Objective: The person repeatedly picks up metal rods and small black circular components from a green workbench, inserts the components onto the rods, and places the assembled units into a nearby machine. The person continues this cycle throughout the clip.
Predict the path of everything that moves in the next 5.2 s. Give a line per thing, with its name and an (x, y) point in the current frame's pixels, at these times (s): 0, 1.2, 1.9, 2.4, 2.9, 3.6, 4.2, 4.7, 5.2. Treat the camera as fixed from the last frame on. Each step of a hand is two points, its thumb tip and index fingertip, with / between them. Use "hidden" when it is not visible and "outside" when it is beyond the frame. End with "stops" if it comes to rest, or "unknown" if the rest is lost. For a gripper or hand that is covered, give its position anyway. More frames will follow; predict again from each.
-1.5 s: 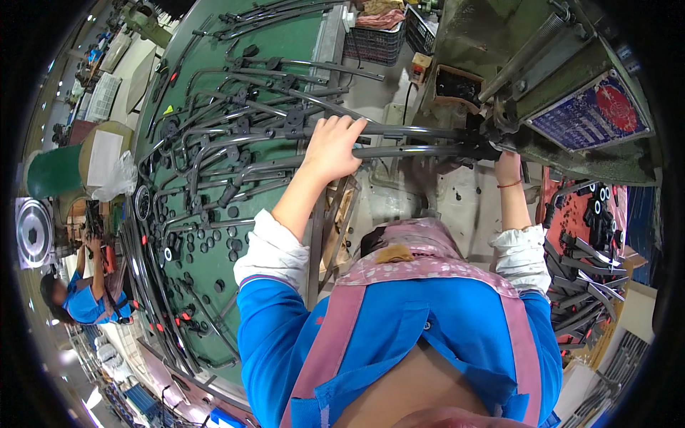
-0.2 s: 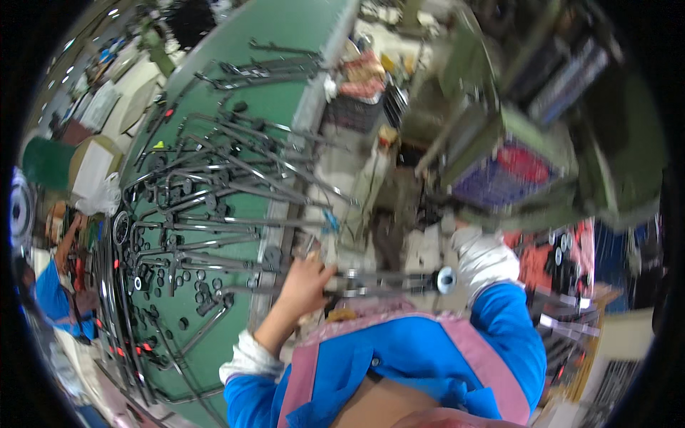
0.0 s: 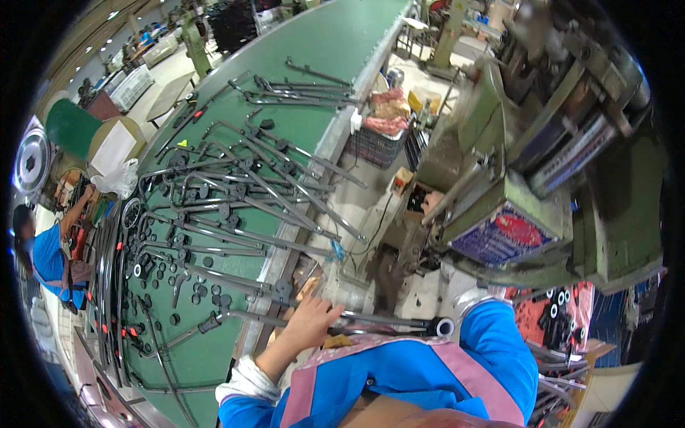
tube frame with white-ring hinge: (345, 320) (345, 318) (350, 311) (357, 312) (365, 309) (428, 319) (454, 343) (447, 343) (403, 349)
curved flat gray bar: hidden hidden hidden hidden hidden hidden (548, 354) (568, 323) (481, 324)
left hand: (328, 328)/(341, 307) (332, 325)/(343, 307) (328, 318)/(347, 299) (332, 314)/(354, 299) (345, 319)/(359, 293) (347, 307)/(345, 298) (388, 337)/(401, 321) (403, 350)/(415, 331) (338, 348)/(362, 320)
right hand: (433, 227)/(432, 223) (427, 237)/(425, 235) (431, 253)/(428, 255) (423, 259)/(421, 251) (380, 330)/(387, 312) (514, 363)/(523, 357) (549, 380)/(556, 376) (556, 320)/(565, 309) (404, 324)/(418, 313)

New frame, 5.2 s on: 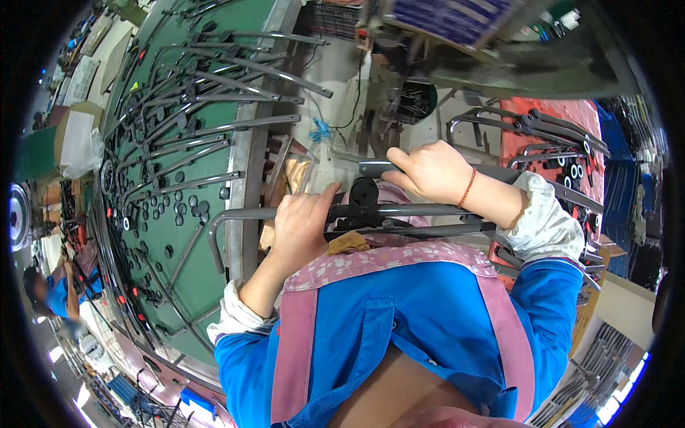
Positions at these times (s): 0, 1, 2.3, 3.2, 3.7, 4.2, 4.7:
tube frame with white-ring hinge: (394, 213) (389, 185) (415, 124) (406, 126) (411, 126) (416, 123) (398, 194)
curved flat gray bar: (487, 174) (463, 167) (507, 138) (508, 152) (518, 162) (524, 165) (499, 188)
left hand: (317, 224)/(334, 181) (346, 159)/(347, 154) (392, 86)/(385, 87) (345, 145)/(358, 91) (341, 124)/(358, 94) (347, 127)/(360, 82) (354, 180)/(345, 171)
right hand: (387, 179)/(403, 163) (402, 171)/(407, 163) (447, 139)/(444, 111) (452, 154)/(438, 110) (451, 155)/(434, 103) (458, 154)/(440, 98) (424, 204)/(396, 162)

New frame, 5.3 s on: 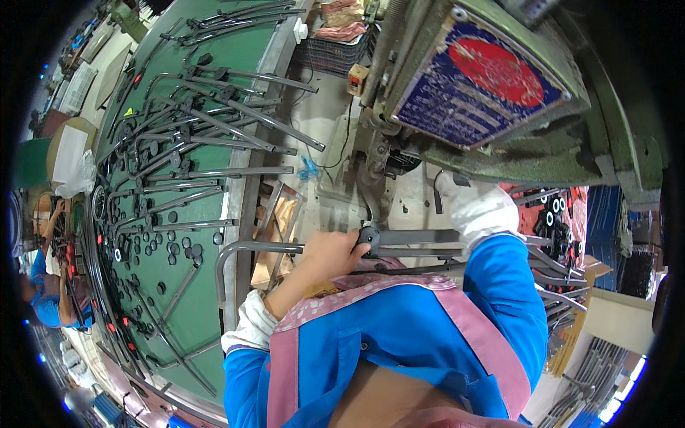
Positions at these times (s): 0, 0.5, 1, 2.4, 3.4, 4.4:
tube frame with white-ring hinge: (405, 254) (404, 256) (393, 241) (448, 222) (512, 211) hidden
curved flat gray bar: (455, 236) (446, 238) (441, 224) (483, 194) hidden hidden
left hand: (367, 247)/(351, 244) (368, 248)/(352, 244) (353, 233)/(340, 228) (410, 223)/(393, 219) (161, 268)/(151, 285) (169, 237)/(155, 233)
right hand: (411, 158)/(414, 149) (392, 163)/(395, 154) (477, 178)/(479, 180) (483, 244)/(478, 201) (518, 240)/(523, 237) (207, 263)/(181, 226)

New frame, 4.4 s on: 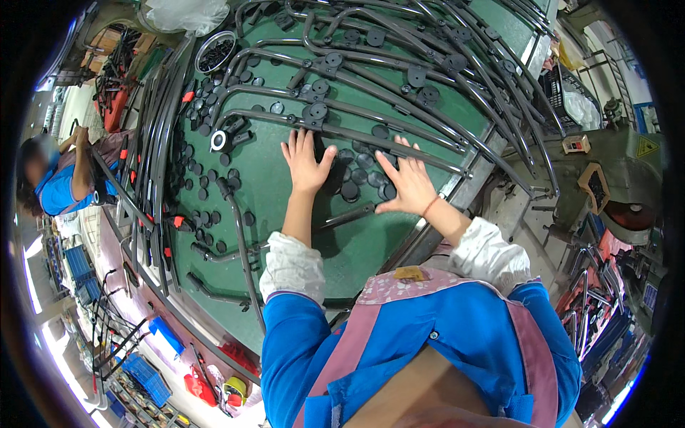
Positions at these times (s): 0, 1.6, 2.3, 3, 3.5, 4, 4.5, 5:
tube frame with white-ring hinge: hidden hidden (565, 301) (565, 301) (550, 312) (543, 330) (544, 334) (544, 336)
handful of black round caps: (362, 171) (388, 162) (584, 301) (589, 313) stops
left hand: (335, 148)/(309, 130) (392, 177)/(377, 142) (567, 298)/(587, 280) (586, 308)/(591, 296) (571, 313)/(578, 304) (565, 325)/(574, 315) stops
right hand: (380, 210)/(377, 152) (385, 150)/(382, 139) (587, 294)/(589, 287) (594, 305)/(595, 303) (584, 321)/(586, 316) (576, 325)/(577, 321) stops

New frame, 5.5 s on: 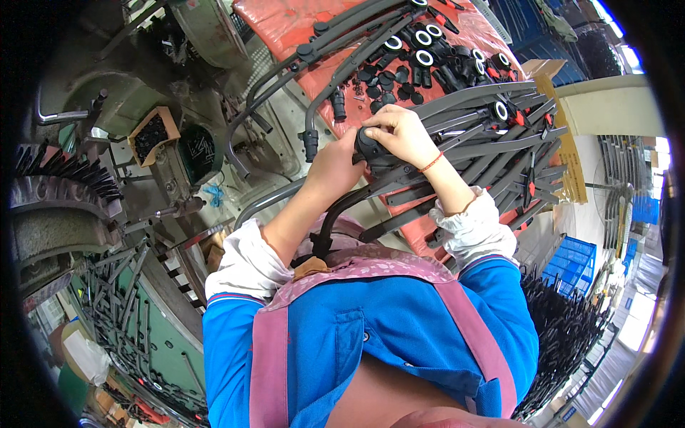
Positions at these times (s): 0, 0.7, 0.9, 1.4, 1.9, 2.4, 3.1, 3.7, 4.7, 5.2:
tube frame with white-ring hinge: (398, 171) (403, 171) (399, 171) (390, 155) (371, 58) (351, 62) hidden hidden hidden (357, 72)
curved flat gray bar: (455, 100) (456, 101) (458, 97) (452, 100) (425, 4) (394, 18) hidden hidden hidden hidden
single black round cap: (367, 139) (365, 143) (366, 137) (359, 136) (328, 48) hidden hidden hidden hidden hidden
bent metal tube with black bracket: (138, 330) (138, 330) (138, 330) (138, 330) (138, 330) (138, 330) (138, 330) (138, 330) (124, 346) (149, 328)
left hand: (362, 164)/(358, 133) (364, 147)/(354, 140) (369, 149)/(355, 139) (365, 157)/(354, 122) (342, 67)/(337, 45) (346, 67)/(334, 54) (194, 297)/(188, 289) (159, 314)/(156, 311) (136, 336)/(126, 317) (162, 315)/(150, 297)
right hand: (369, 131)/(368, 121) (373, 136)/(372, 128) (383, 138)/(389, 133) (437, 140)/(429, 132) (409, 34)/(414, 28) (378, 53)/(392, 57) (182, 111)/(184, 106) (173, 112)/(177, 105) (172, 113)/(176, 102) (164, 138)/(163, 121)

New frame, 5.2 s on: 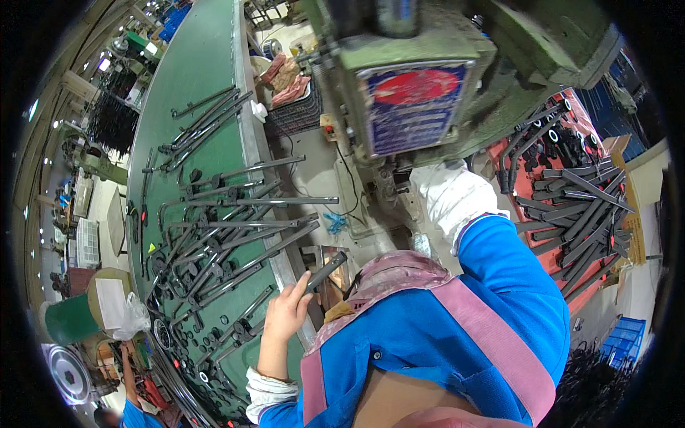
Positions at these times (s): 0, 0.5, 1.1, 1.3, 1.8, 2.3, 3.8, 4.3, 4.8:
bent metal tube with black bracket: (280, 308) (319, 298) (308, 310) (304, 310) (297, 314) (289, 299) (391, 268) (370, 267) (329, 290)
black hinge joint with white ring: (551, 141) (551, 141) hidden hidden hidden hidden (554, 141) (485, 190) (444, 206)
left hand: (310, 297)/(309, 273) (340, 288)/(339, 264) (332, 294)/(328, 270) (330, 294)/(327, 270) (324, 296)/(319, 271) (319, 285)/(318, 261) (416, 254)/(410, 232) (413, 238)/(412, 215) (372, 261)/(369, 236)
right hand: (362, 138)/(362, 124) (380, 145)/(380, 133) (392, 144)/(388, 132) (383, 140)/(378, 128) (372, 127)/(366, 114) (404, 167)/(400, 160) (548, 138)/(557, 135) (481, 174)/(481, 178) (454, 178)/(439, 182)

